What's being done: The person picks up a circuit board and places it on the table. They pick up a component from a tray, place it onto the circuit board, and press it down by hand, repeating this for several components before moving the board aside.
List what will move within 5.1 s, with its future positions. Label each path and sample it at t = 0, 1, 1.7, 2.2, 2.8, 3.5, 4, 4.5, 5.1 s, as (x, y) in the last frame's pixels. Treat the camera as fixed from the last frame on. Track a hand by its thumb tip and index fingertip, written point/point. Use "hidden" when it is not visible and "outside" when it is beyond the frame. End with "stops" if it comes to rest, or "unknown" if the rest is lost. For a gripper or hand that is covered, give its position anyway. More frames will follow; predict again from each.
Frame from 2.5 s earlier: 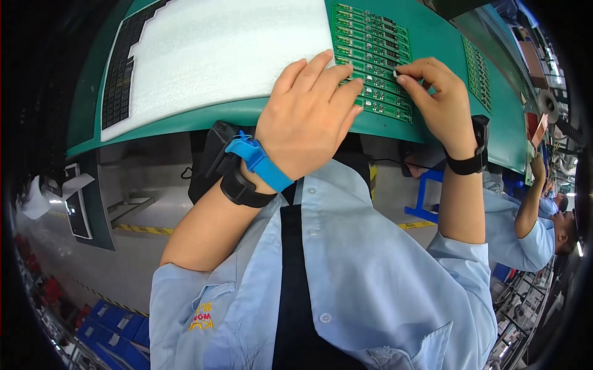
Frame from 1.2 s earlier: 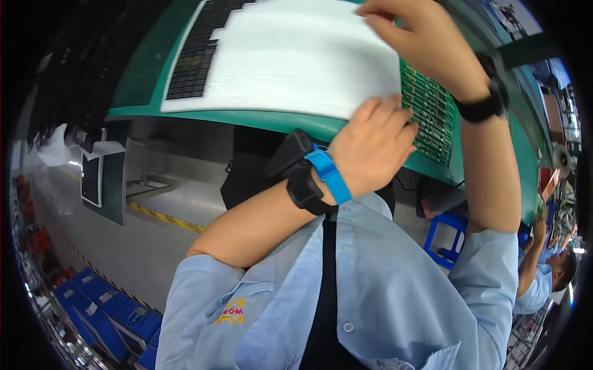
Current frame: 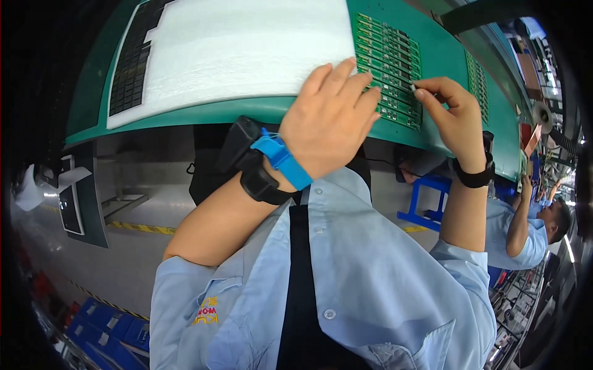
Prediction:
small black component: (414, 88) (406, 96) (406, 93) (403, 95) (411, 99) stops
small black component: hidden hidden hidden hidden hidden outside outside outside (405, 102)
right hand: (419, 89)/(417, 81) (407, 98)/(407, 92) (412, 97)/(411, 89) (410, 98)/(410, 90) (426, 91)/(418, 78) outside outside outside (412, 107)/(411, 97)

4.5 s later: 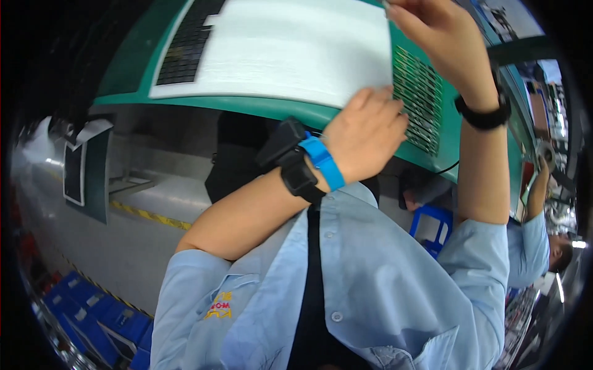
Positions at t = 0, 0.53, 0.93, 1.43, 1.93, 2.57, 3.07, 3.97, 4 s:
small black component: (386, 6) (425, 133) stops
small black component: hidden hidden hidden hidden hidden (225, 5) (307, 38) (430, 142) (430, 144)
right hand: (394, 15)/(389, 8) (433, 138)/(433, 130) (433, 140)/(433, 133) (456, 129)/(452, 114) outside (234, 1)/outside outside (434, 149)/(434, 137) (433, 150)/(434, 138)

